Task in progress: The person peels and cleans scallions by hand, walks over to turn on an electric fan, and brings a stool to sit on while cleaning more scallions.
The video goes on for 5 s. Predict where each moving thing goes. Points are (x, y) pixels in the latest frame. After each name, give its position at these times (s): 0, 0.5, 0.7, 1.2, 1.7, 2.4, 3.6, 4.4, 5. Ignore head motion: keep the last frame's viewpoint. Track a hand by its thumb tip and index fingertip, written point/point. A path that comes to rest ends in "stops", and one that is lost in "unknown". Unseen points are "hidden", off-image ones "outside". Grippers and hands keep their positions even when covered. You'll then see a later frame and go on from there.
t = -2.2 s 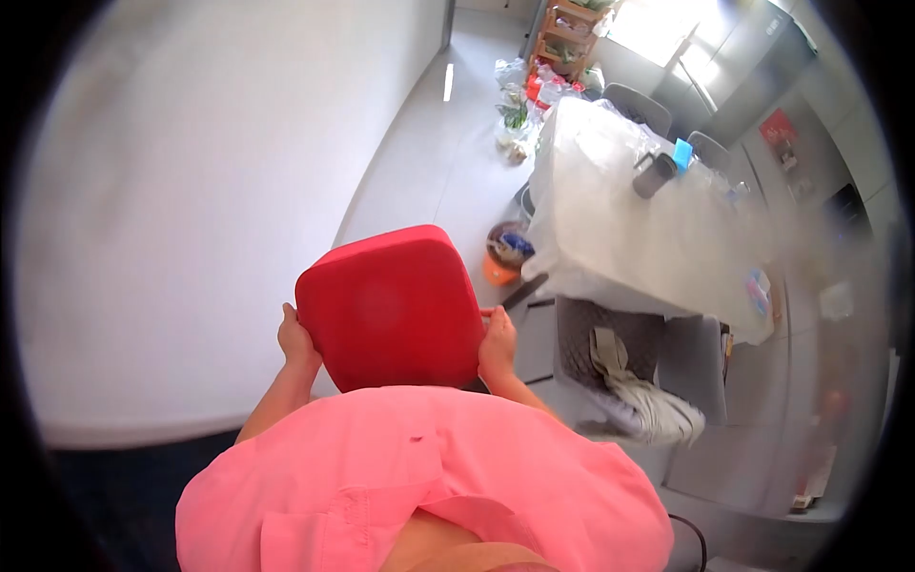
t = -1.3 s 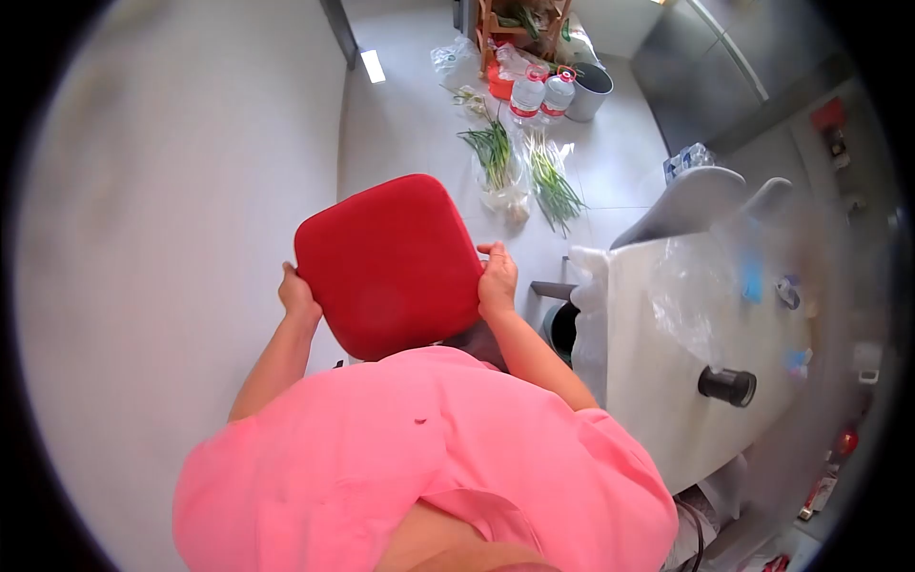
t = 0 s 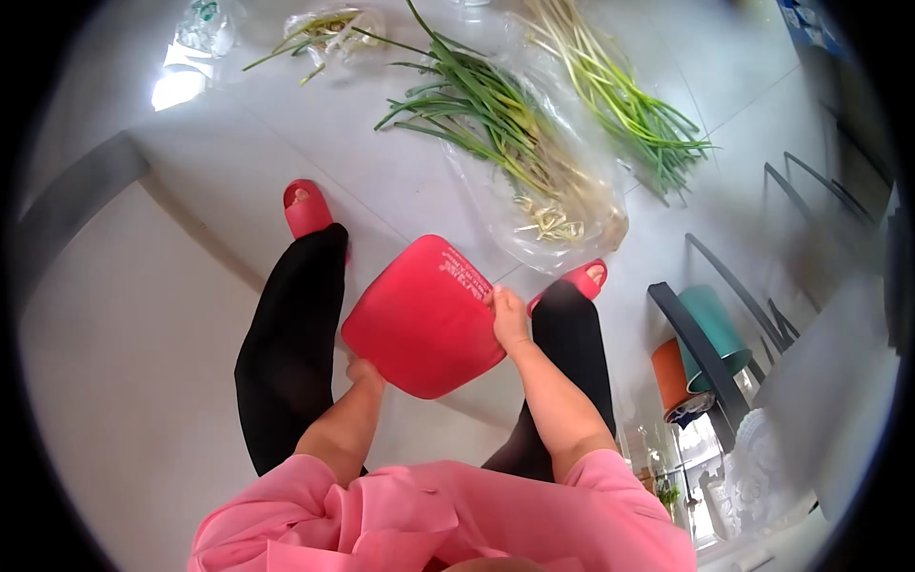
red stool: (426, 317) (409, 319) (427, 304) (432, 298) stops
thick scallion: hidden hidden hidden hidden hidden (527, 127) (520, 194) (461, 166) (460, 162)
left hand: (353, 347)/(362, 337) (432, 386)/(429, 382) (465, 273)/(461, 266) (493, 307)/(497, 280) (556, 308)/(564, 255) (502, 138)/(507, 124) (559, 224)/(557, 204) (489, 174)/(499, 185) (499, 178)/(499, 184)
right hand: (501, 289)/(488, 304) (466, 313)/(462, 322) (468, 292)/(472, 297) (512, 255)/(511, 249) (522, 222)/(522, 208) (547, 172)/(557, 167) (554, 219)/(553, 211) (567, 208)/(568, 212) (580, 233)/(581, 228)

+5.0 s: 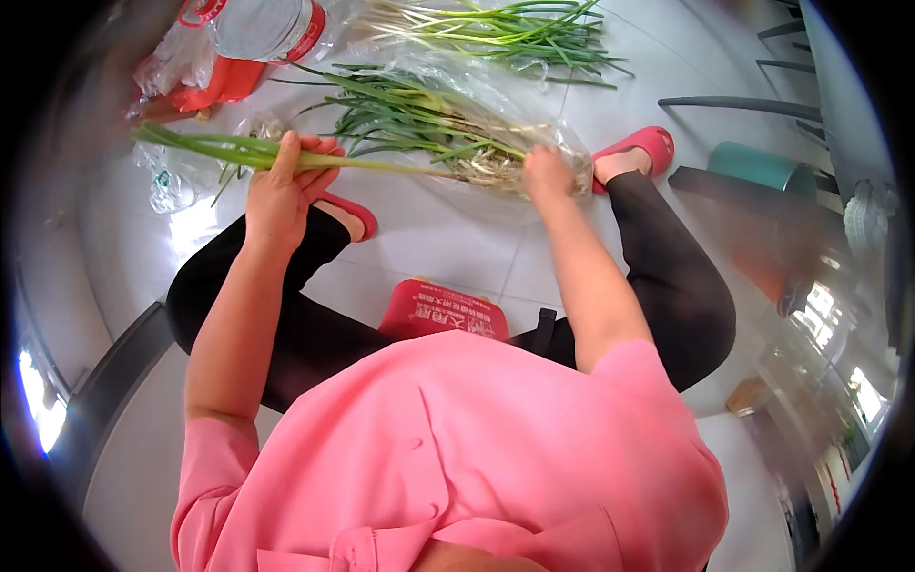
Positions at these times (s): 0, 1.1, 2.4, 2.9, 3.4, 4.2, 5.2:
thick scallion: (326, 160) (322, 190) (319, 149) (325, 150) (329, 147) (314, 148) (347, 122)
left hand: (290, 136)/(315, 143) (334, 160)/(362, 164) (317, 151)/(336, 141) (327, 146)/(342, 143) (332, 144)/(346, 139) (318, 144)/(336, 137) (291, 132)/(303, 122)
right hand: (528, 162)/(530, 158) (500, 170)/(503, 180) (376, 168)/(376, 178) (429, 161)/(437, 173) (485, 172)/(493, 171) (399, 193)/(397, 192) (537, 174)/(535, 173)

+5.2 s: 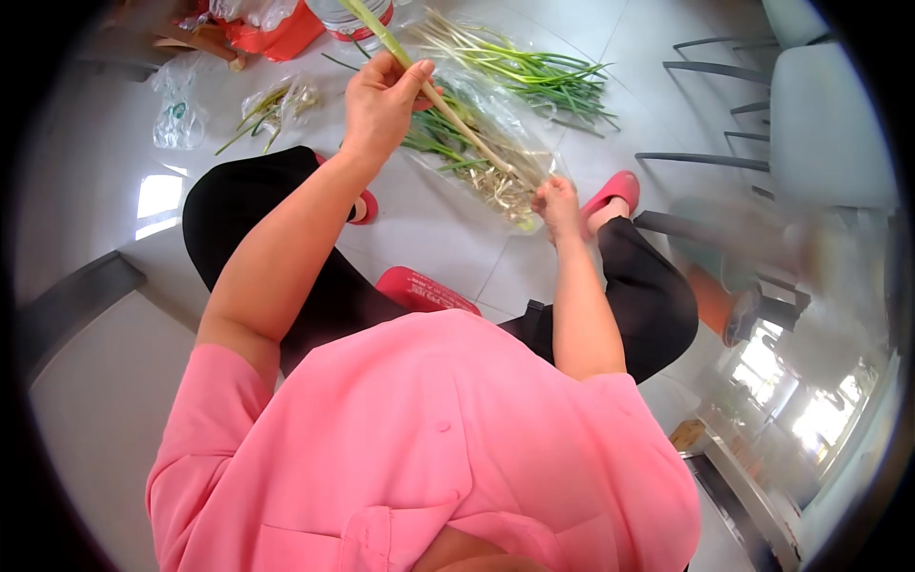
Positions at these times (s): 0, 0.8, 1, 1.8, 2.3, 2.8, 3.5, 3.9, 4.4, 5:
thick scallion: (429, 92) (429, 92) (430, 91) (405, 85) (417, 113) (405, 93) (423, 70) (438, 62) (457, 53) (468, 85)
left hand: (432, 66)/(430, 68) (443, 81)/(438, 89) (447, 78)/(444, 87) (395, 64)/(396, 72) (406, 93)/(404, 102) (390, 66)/(389, 77) (397, 37)/(403, 48) (402, 17)/(407, 30) (401, 14)/(411, 26) (406, 56)/(420, 69)
right hand: (545, 182)/(543, 182) (521, 181)/(519, 177) (521, 168)/(503, 190) (542, 154)/(541, 181) (539, 146)/(537, 171) (527, 159)/(514, 179) (542, 175)/(528, 188) (582, 160)/(562, 181) (625, 139)/(607, 171) (645, 130)/(620, 157)

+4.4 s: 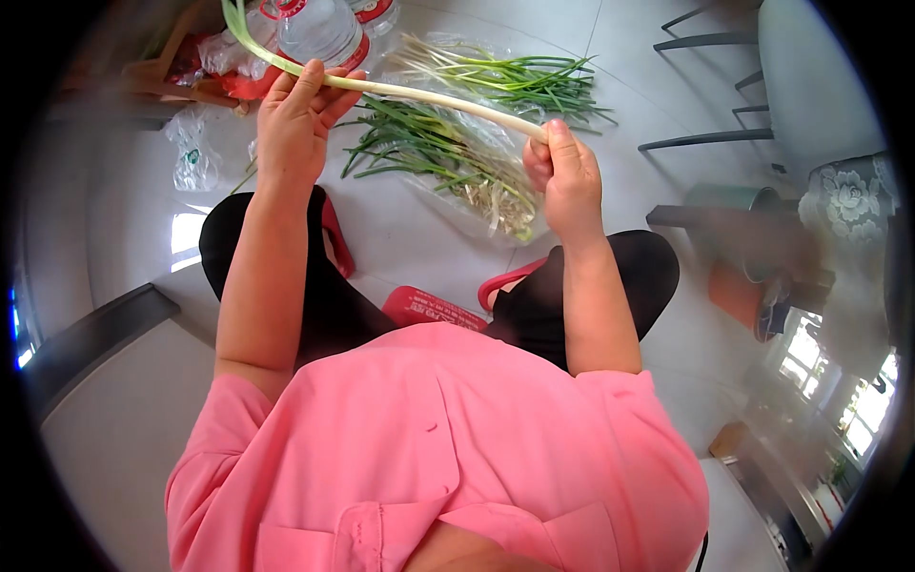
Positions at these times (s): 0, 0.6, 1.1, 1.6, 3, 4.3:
thick scallion: (360, 86) (382, 110) (396, 127) (374, 118) (342, 94) (348, 93)
left hand: (313, 64)/(327, 70) (335, 96)/(354, 104) (366, 112)/(380, 118) (360, 103)/(377, 105) (364, 97)/(379, 92) (375, 100)/(390, 96)
right hand: (558, 124)/(547, 163) (571, 109)/(551, 145) (579, 104)/(555, 141) (477, 183)/(482, 181) (472, 191)/(475, 185) (468, 178)/(468, 177)

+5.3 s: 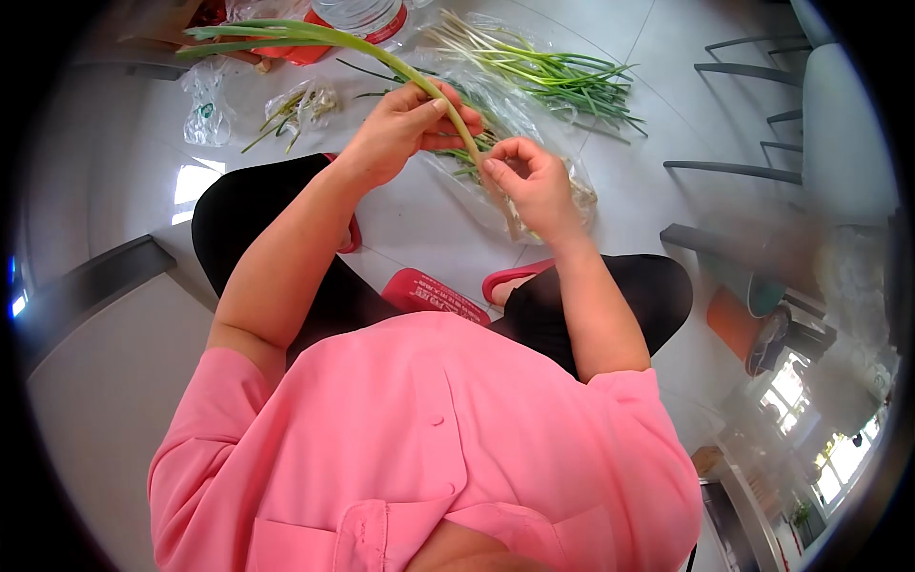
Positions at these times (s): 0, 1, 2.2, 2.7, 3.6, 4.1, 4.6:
thick scallion: (412, 74) (378, 87) (472, 85) (504, 106) (536, 69) stops
left hand: (446, 100)/(461, 100) (374, 83)/(382, 83) (445, 108)/(463, 95) (462, 131)/(475, 138) (432, 126)/(430, 82) (423, 109)/(418, 75) (395, 106)/(388, 76)
right hand: (490, 167)/(492, 167) (518, 186)/(517, 187) (424, 69)/(430, 71) (491, 60)/(485, 64) (532, 97)/(528, 104) (509, 198)/(509, 188) (470, 165)/(470, 154)

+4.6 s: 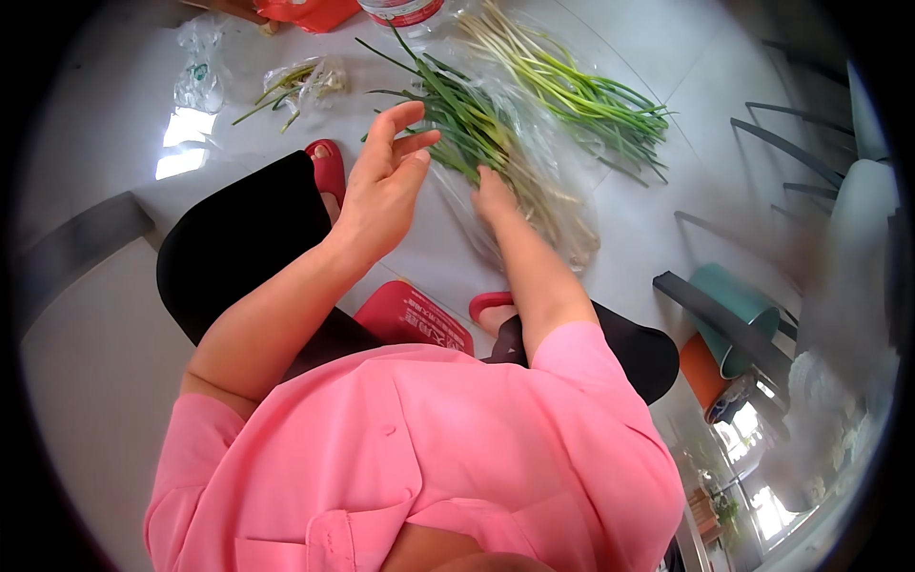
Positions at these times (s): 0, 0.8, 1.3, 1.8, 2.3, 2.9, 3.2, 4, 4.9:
thin scallion with forked leaves: (465, 154) (477, 175) (447, 167) (424, 168) (419, 183) (403, 200) (365, 174) (415, 167) (426, 193)
left hand: (426, 157)/(421, 108) (481, 231)/(472, 211) (461, 181)/(466, 185) (454, 188)/(461, 189) (454, 212)/(469, 212) (459, 239)/(469, 240) (407, 194)/(425, 192) (404, 169)/(418, 144) (430, 200)/(434, 184)
right hand: (481, 185)/(483, 171) (507, 213)/(504, 195) (481, 245)/(492, 217) (487, 245)/(494, 221) (494, 228)/(490, 219) (497, 222)/(500, 226) (510, 238)/(512, 235) (446, 201)/(453, 180) (438, 210)/(444, 188)

